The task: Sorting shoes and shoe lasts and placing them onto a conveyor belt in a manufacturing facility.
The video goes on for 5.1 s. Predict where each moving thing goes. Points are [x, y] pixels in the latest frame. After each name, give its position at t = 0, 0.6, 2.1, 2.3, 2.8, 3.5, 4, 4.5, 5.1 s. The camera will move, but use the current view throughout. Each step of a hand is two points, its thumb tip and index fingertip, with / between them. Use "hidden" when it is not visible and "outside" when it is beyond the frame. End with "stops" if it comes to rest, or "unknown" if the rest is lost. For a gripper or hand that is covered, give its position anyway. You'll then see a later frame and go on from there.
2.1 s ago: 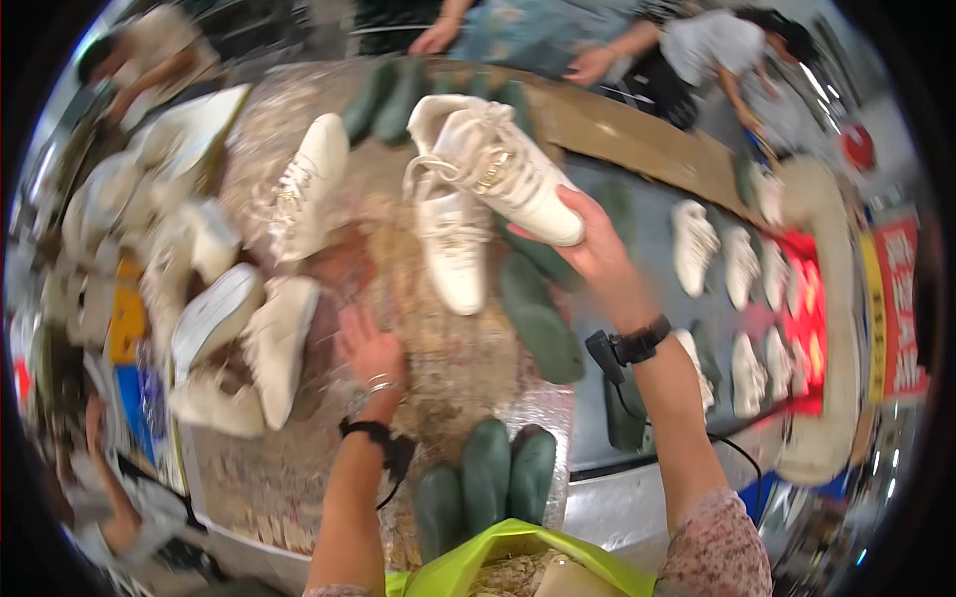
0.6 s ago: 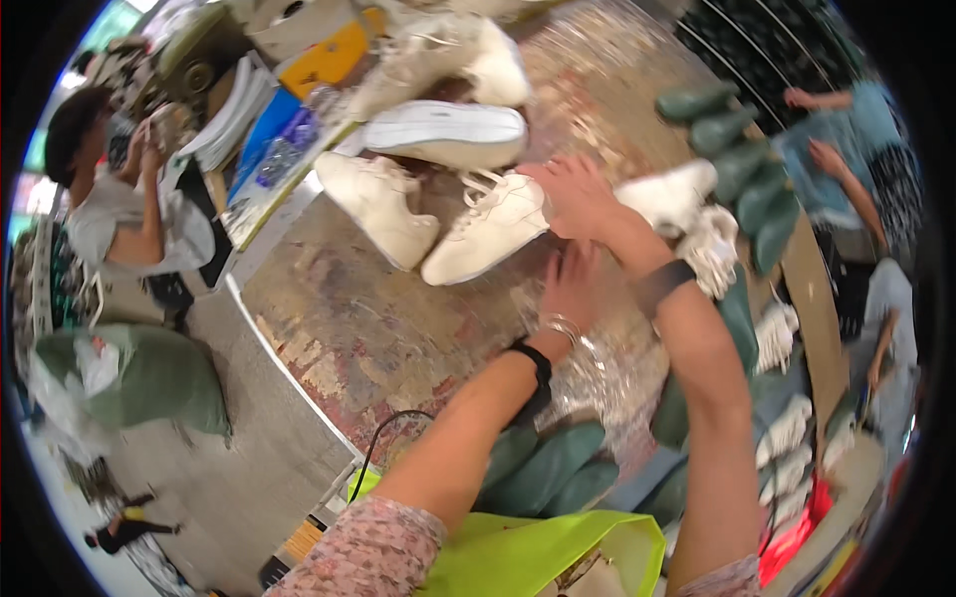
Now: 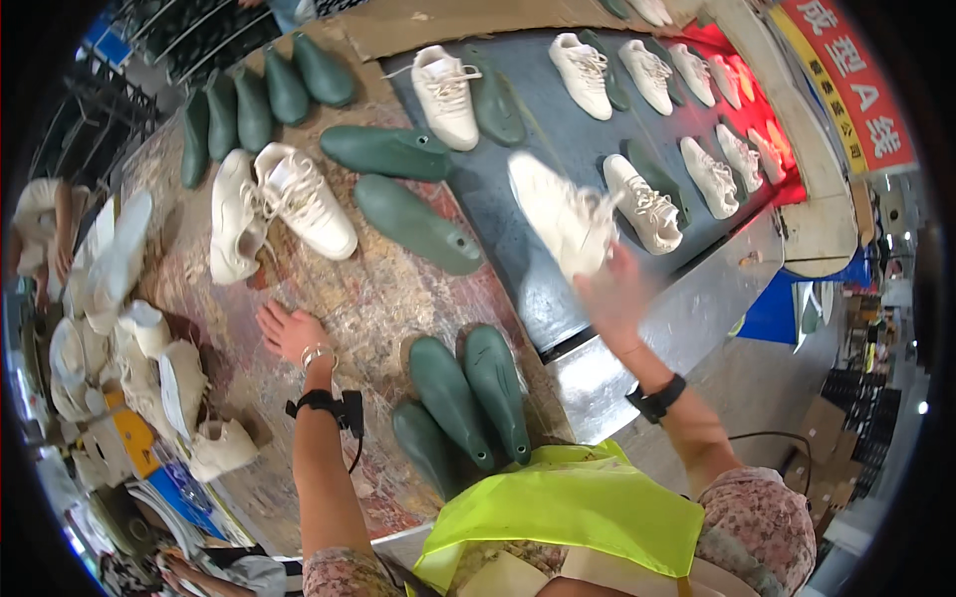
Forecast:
white lace-up sneaker: [563, 216] [534, 233] [577, 226] stops
left hand: [293, 311]/[269, 299] [285, 318]/[262, 304] [273, 291]/[252, 282] [283, 278]/[261, 267] [298, 295]/[286, 273] [341, 400]/[332, 380] [367, 382]/[353, 365] [403, 375]/[390, 356] [449, 363]/[438, 341]
right hand: [581, 279]/[614, 244] [550, 263]/[556, 235] [519, 359]/[527, 330] [564, 443]/[571, 422] [494, 554]/[488, 555] [586, 389]/[586, 382] [572, 431]/[571, 426] [563, 430]/[564, 427] [570, 462]/[570, 456]

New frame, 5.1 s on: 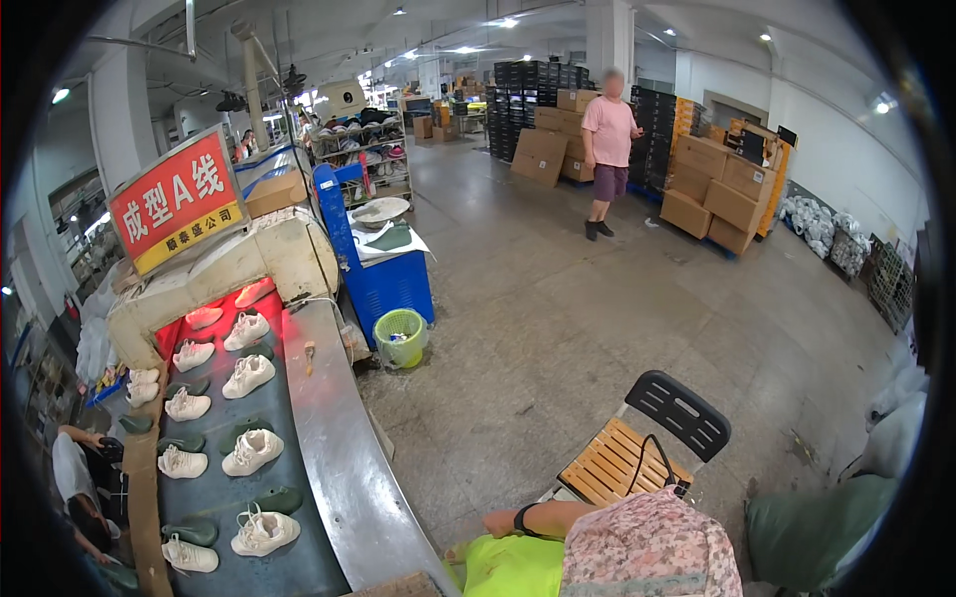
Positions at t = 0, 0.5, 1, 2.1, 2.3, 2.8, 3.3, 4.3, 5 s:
green shoe last: outside outside outside [291, 581] [286, 593] stops
green shoe last: hidden hidden outside outside outside outside outside [211, 569] [211, 569]
right hand: [489, 537]/[487, 533] [484, 517]/[483, 516] [374, 522]/[374, 526] [314, 573]/[293, 560] [316, 593]/[285, 576] outside outside/[201, 596] outside outside/[174, 581]

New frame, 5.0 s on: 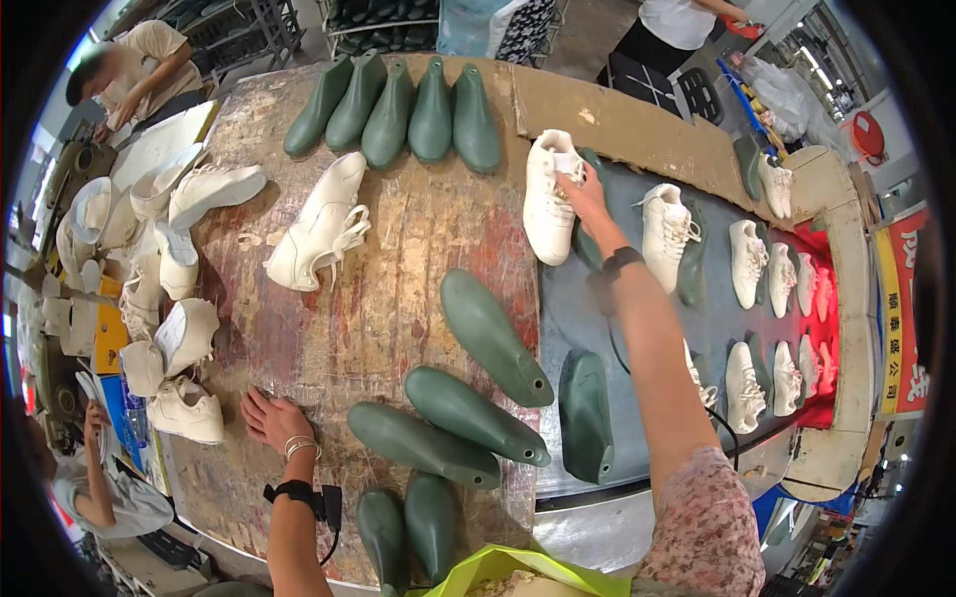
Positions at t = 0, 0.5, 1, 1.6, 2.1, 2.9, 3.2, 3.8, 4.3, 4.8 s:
white lace-up sneaker: [551, 196] [554, 204] [554, 204] [554, 204] [554, 204] [554, 204] [554, 204] [572, 206] [566, 196] [577, 182]
white lace-up sneaker: [185, 336] [185, 336] [185, 336] [185, 336] [214, 358] [562, 413] [588, 419] stops
green shoe last: [586, 416] [586, 416] [586, 416] [586, 416] [586, 416] [586, 416] [608, 404] [633, 410] stops
green shoe last: [589, 216] [582, 204] [608, 209] stops
left hand: [270, 401]/[249, 390] [266, 406]/[244, 395] [266, 394]/[244, 383] [290, 390]/[263, 382] [293, 388]/[266, 380] [261, 389]/[240, 379] [260, 389]/[238, 379] [274, 401]/[251, 390] [283, 392]/[255, 384] [319, 450]/[323, 441]
right hand: [550, 174]/[575, 159] [570, 215]/[597, 207] [497, 358]/[512, 307] [259, 359]/[275, 323] [237, 351]/[258, 318] [569, 500]/[552, 486] [609, 436]/[635, 419] [560, 233]/[576, 226] [569, 255]/[572, 243] [494, 558]/[487, 546]

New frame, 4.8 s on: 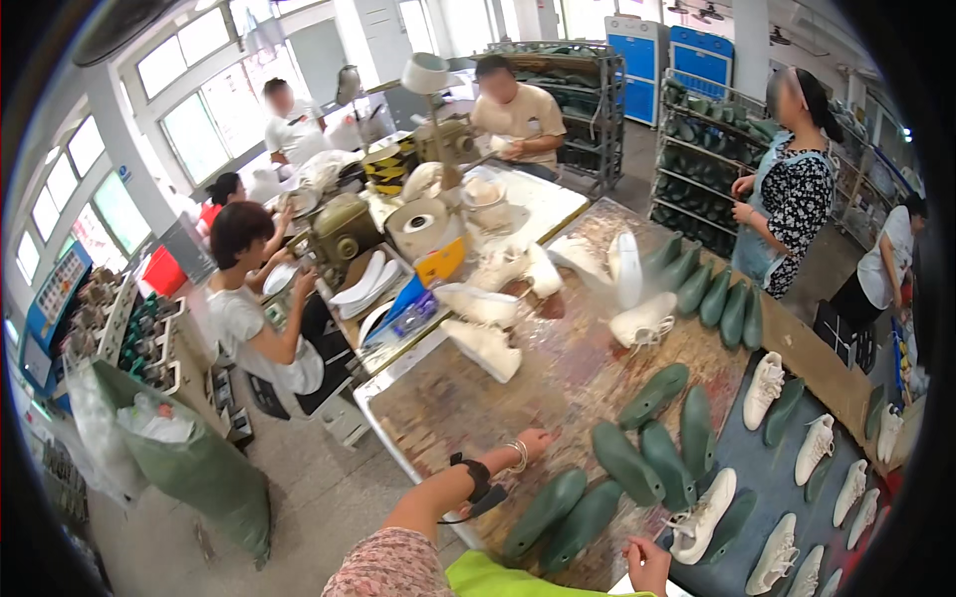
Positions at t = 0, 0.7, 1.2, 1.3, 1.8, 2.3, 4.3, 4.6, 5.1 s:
green shoe last: [668, 466] [668, 466] [668, 466] [668, 466] [668, 466] [668, 462] [659, 477] [659, 496] [693, 508]
left hand: [551, 438]/[549, 439] [572, 499]/[577, 470] [589, 494]/[604, 477] [578, 504]/[596, 489] [562, 526]/[569, 519] [561, 529]/[565, 519] [584, 539]/[592, 530] [577, 530]/[591, 525] [575, 521]/[583, 520]
right hand: [633, 546]/[631, 539] [535, 567]/[538, 563] [539, 570]/[542, 567] [535, 567]/[539, 564] [554, 589]/[558, 585] [684, 493]/[699, 481] [639, 512]/[669, 502] [630, 524]/[661, 519] [678, 534]/[687, 528]

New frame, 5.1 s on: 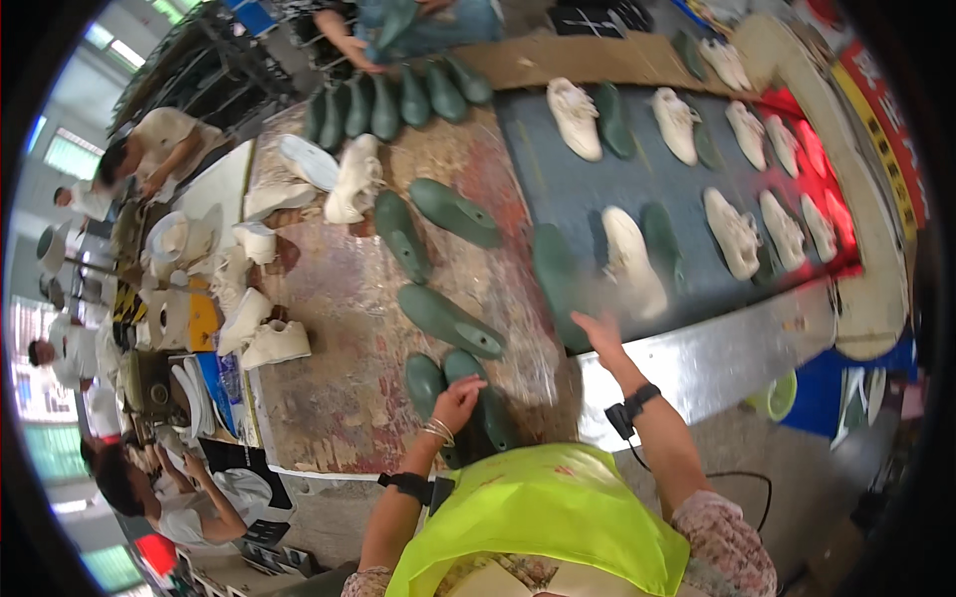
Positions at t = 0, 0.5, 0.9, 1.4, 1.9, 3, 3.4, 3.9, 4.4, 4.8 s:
white lace-up sneaker: [354, 179] [354, 179] [354, 179] [354, 179] [354, 179] [453, 270] [430, 350] stops
white lace-up sneaker: [308, 161] [308, 161] [308, 161] [308, 161] [308, 161] [308, 161] [308, 161] [349, 163] [552, 134] [549, 139]
green shoe last: [562, 285] [582, 275] stops
green shoe last: [469, 79] [476, 78] [481, 78] [569, 143] [569, 143] [569, 143] [569, 143] [569, 143] [569, 143] [587, 145]
left hand: [477, 391]/[484, 383] [342, 300]/[328, 293] [350, 295]/[330, 292] [357, 289]/[338, 286] [359, 289]/[339, 287] [358, 285]/[337, 284] [364, 287]/[342, 286] [371, 283]/[350, 281] [357, 290]/[337, 287] [347, 297]/[328, 293]
right hand: [575, 314]/[581, 298] [562, 214]/[571, 210] [494, 90]/[502, 101] [579, 171]/[578, 183] [489, 113]/[488, 105] [474, 236]/[447, 225] [356, 260]/[341, 253] [377, 160]/[380, 147] [576, 159]/[570, 159] [581, 152]/[595, 139]

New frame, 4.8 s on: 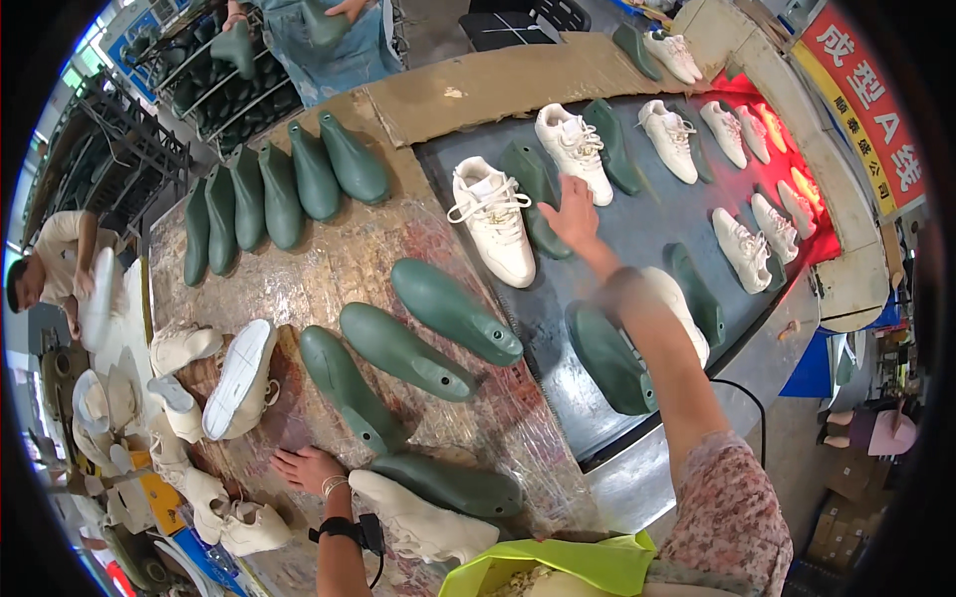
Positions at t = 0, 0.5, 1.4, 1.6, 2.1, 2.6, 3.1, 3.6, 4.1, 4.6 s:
white lace-up sneaker: [677, 313] [677, 313] [677, 313] [677, 313] [677, 313] [677, 313] [677, 313] [689, 292] [681, 278] [696, 280]
white lace-up sneaker: [423, 519] [423, 519] [423, 519] [423, 519] [423, 519] [449, 532] [603, 356] [617, 359] stops
green shoe last: [456, 309] [456, 309] [462, 337] [556, 394] [542, 485] [552, 486] stops
left hand: [298, 454]/[275, 453] [295, 454]/[272, 453] [299, 438]/[276, 440] [300, 438]/[277, 439] [303, 437]/[277, 439] [302, 441]/[279, 445] [294, 441]/[274, 444] [281, 448]/[263, 450] [279, 450]/[262, 454] [303, 429]/[288, 432]
right hand: [533, 210]/[546, 188] [509, 228]/[518, 191] [491, 368]/[502, 329] [578, 423]/[584, 390] [567, 519]/[572, 480] [521, 525]/[498, 498] [630, 386]/[637, 358] [708, 315]/[707, 294] [706, 283]/[704, 269] [682, 366]/[680, 348]

